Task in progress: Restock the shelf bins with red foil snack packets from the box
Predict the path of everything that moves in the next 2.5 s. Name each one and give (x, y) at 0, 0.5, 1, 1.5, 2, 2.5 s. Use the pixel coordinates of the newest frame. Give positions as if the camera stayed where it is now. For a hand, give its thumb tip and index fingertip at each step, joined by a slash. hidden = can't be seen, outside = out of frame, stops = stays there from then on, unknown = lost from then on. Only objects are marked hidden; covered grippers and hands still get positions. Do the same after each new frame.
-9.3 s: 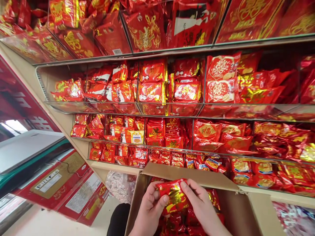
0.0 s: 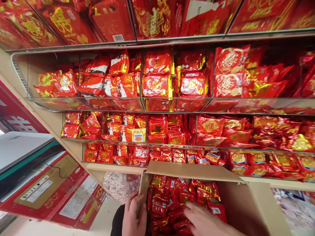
red foil snack packet: hidden hidden hidden (194, 207) (193, 216) (185, 203)
left hand: (142, 205)/(143, 197) (143, 203)/(142, 197) (150, 205)/(148, 192) (181, 191)/(182, 202) (176, 193)/(182, 205) (159, 198)/(162, 201)
right hand: (192, 221)/(185, 216) (209, 220)/(198, 212) unknown

